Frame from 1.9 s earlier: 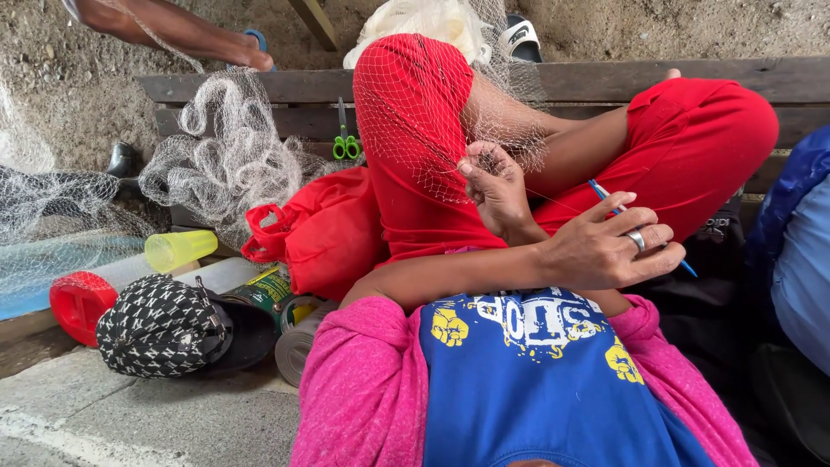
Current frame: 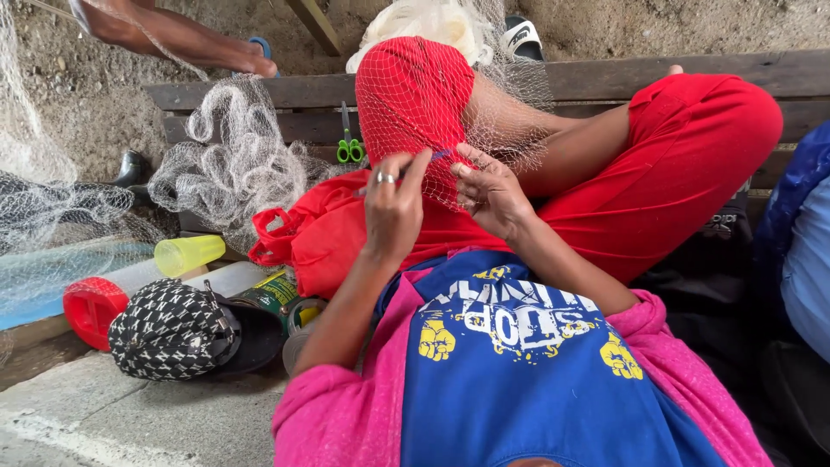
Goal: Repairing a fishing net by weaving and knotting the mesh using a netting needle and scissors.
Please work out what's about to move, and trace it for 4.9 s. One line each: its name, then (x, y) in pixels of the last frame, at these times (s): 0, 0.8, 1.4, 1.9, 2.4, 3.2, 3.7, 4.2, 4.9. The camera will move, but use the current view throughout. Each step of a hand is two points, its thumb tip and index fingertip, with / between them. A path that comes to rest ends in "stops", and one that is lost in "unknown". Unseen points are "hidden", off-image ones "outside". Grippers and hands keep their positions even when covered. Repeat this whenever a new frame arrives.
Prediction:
blue netting needle: (409, 170) (444, 159) (430, 168) (465, 226) hidden hidden (433, 181) (453, 159) (426, 157)
left hand: (414, 168)/(432, 149) (451, 161)/(454, 147) (429, 165)/(433, 164) (510, 258)/(513, 261) (458, 257)/(463, 240) (490, 251)/(498, 241) (425, 188)/(431, 179) (444, 169)/(453, 160) (415, 154)/(420, 151)
right hand: (459, 172)/(457, 151) (449, 164)/(468, 119) (450, 165)/(454, 122) (454, 170)/(455, 127) (459, 167)/(458, 139) (454, 178)/(448, 144) (463, 176)/(458, 138) (458, 165)/(465, 119) (460, 161)/(461, 132)

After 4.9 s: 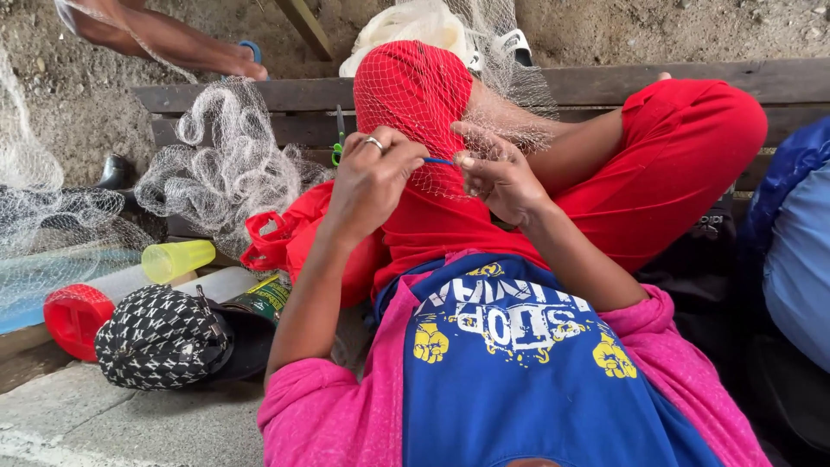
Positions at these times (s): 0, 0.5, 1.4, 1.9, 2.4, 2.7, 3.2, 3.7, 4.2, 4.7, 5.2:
blue netting needle: (431, 160) (400, 177) (425, 190) hidden hidden hidden (520, 250) (522, 243) (422, 191) (463, 175) (415, 218)
left hand: (420, 157)/(425, 154) (430, 173)/(431, 177) (450, 192)/(455, 193) (522, 293)/(534, 296) (469, 270)/(483, 251) (494, 268)/(508, 252) (504, 254)/(523, 234) (499, 238)/(518, 217) (428, 191)/(441, 183) (461, 180)/(465, 165) (408, 229)/(426, 214)
right hand: (462, 165)/(463, 136) (459, 162)/(460, 128) (457, 168)/(455, 132) (459, 178)/(456, 140) (456, 186)/(453, 151) (457, 192)/(455, 156) (466, 197)/(467, 154) (463, 185)/(471, 144) (468, 185)/(462, 162) (458, 185)/(469, 143) (466, 166)/(472, 130)

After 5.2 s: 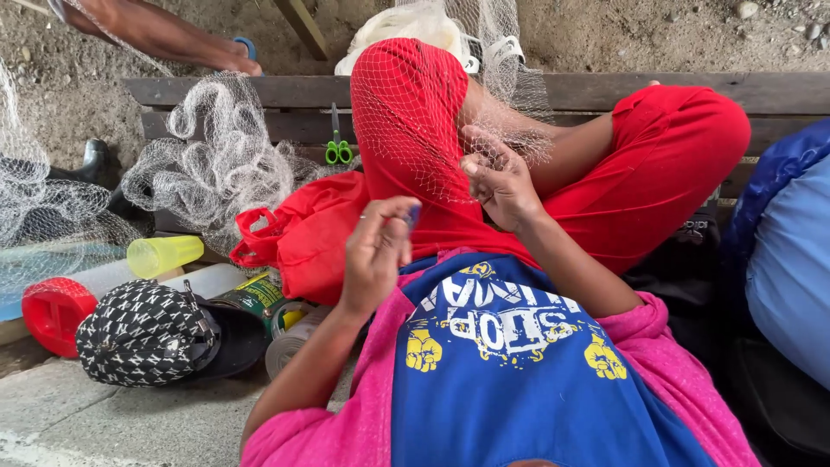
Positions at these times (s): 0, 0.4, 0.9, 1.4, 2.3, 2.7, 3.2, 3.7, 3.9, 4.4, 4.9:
blue netting needle: (412, 215) (440, 223) (473, 232) (504, 240) (504, 250) (500, 232) (464, 193) (451, 178) (455, 176) (455, 174) (468, 171)
left hand: (405, 226)/(423, 211) (469, 250)/(474, 239) (488, 255)/(481, 249) (493, 240)/(489, 226) (507, 255)/(496, 232) (506, 242)/(494, 220) (461, 199)/(465, 184) (437, 183)/(450, 169) (440, 183)/(454, 169) (442, 181)/(456, 167) (463, 179)/(473, 163)
right hand: (463, 166)/(469, 130) (453, 194)/(454, 155) (456, 188)/(456, 158) (483, 166)/(481, 159) (464, 180)/(466, 178) (475, 177)/(478, 170) (485, 169)/(486, 168) (494, 165)/(498, 168) (495, 163)/(497, 166) (494, 162)/(494, 164) (484, 169)/(486, 168)

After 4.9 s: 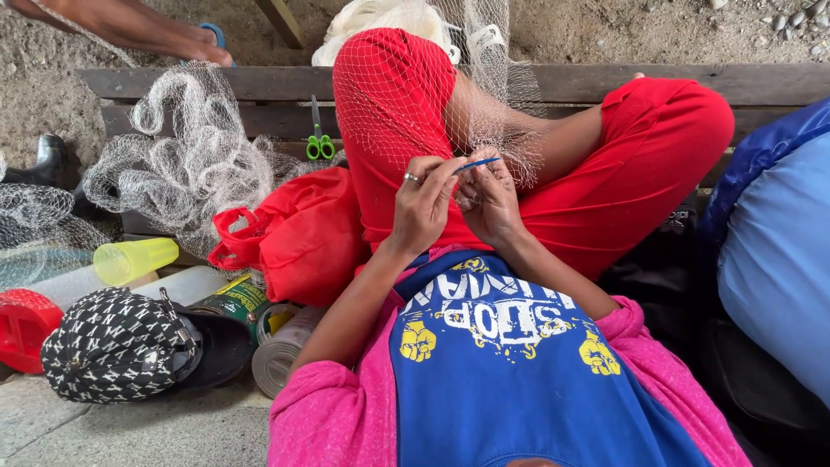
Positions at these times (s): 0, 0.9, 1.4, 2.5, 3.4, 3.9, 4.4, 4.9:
blue netting needle: (460, 167) (294, 69) (302, 71) (458, 161) (657, 285) (687, 284) (687, 285) (667, 279)
left hand: (456, 175)/(466, 159) (261, 25)/(271, 18) (274, 55)/(293, 48) (451, 172)/(455, 156) (660, 280)/(671, 287) (670, 265)/(682, 269) (662, 267)/(694, 268) (644, 266)/(669, 264)
right hand: (475, 164)/(477, 163) (472, 164)/(474, 165) (450, 175)/(464, 164) (492, 150)/(492, 151) (487, 158)/(490, 159) (483, 170)/(487, 170) (479, 177)/(485, 169) (471, 163)/(478, 159)

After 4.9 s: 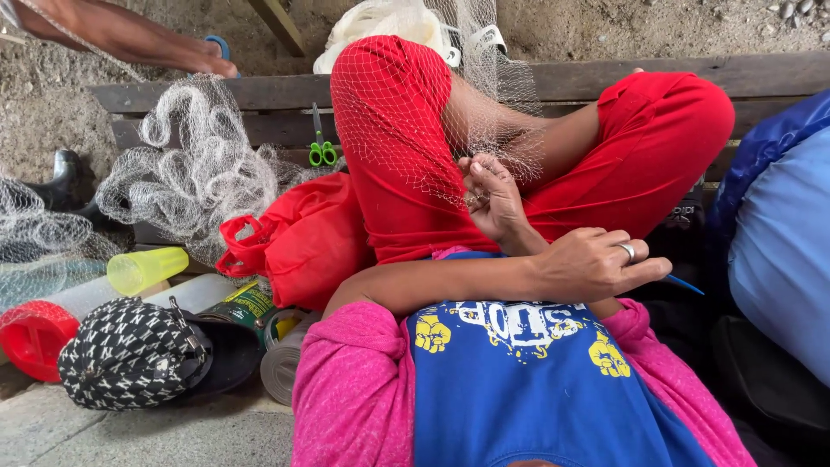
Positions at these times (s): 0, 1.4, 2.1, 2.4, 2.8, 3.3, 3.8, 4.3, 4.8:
blue netting needle: (672, 278) (662, 326) (652, 305) (654, 306) (659, 304) (609, 249) (426, 185) (423, 179) (458, 151)
white mesh fishing net: (441, 114) (455, 121) (445, 116) (445, 115) (446, 114) (446, 111) (447, 112) (448, 110) (467, 99)
left hand: (649, 265)/(673, 262) (640, 302)/(659, 311) (636, 294)/(648, 292) (634, 287)/(648, 290) (634, 287)/(654, 291) (565, 236)/(594, 227) (406, 194)/(419, 185) (403, 185)/(420, 178) (445, 158)/(455, 152)
right hand: (471, 166)/(477, 162) (471, 169)/(475, 169) (465, 171)/(469, 163) (456, 178)/(468, 163) (454, 180)/(467, 165) (454, 179)/(461, 156) (447, 184)/(458, 155) (442, 183)/(454, 151) (459, 156)/(491, 116)

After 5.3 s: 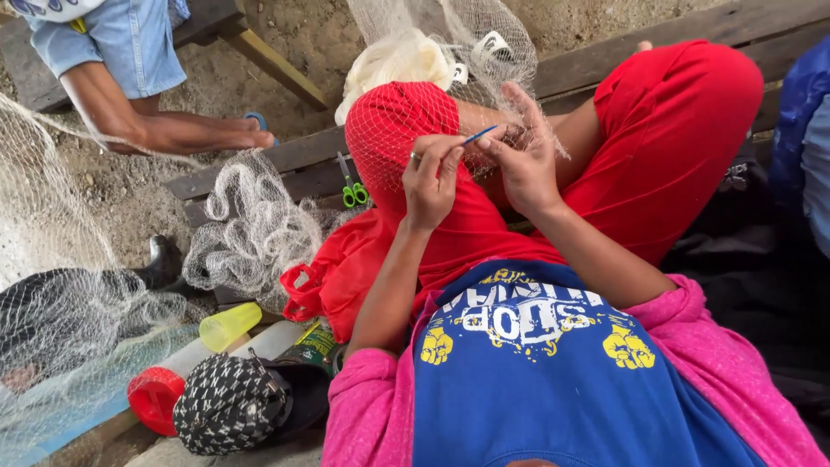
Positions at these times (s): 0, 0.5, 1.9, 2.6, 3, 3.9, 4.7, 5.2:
blue netting needle: (467, 141) (449, 108) (447, 245) (411, 255) (430, 255) (471, 255) (483, 229) (457, 235)
white mesh fishing net: (460, 110) (447, 73) (449, 131) (437, 144) (439, 149) (447, 135) stops
left hand: (456, 149)/(458, 138) (447, 113)/(449, 101) (472, 259)/(485, 255) (408, 265)/(420, 253) (456, 276)/(461, 256) (464, 256)/(468, 236) (476, 238)/(478, 218) (479, 236)/(482, 217)
right hand: (481, 138)/(506, 87) (458, 126)/(491, 67) (444, 202)/(450, 155) (422, 233)/(428, 182) (439, 235)/(439, 190) (467, 193)/(470, 172) (486, 185)/(481, 180) (487, 186)/(489, 183)

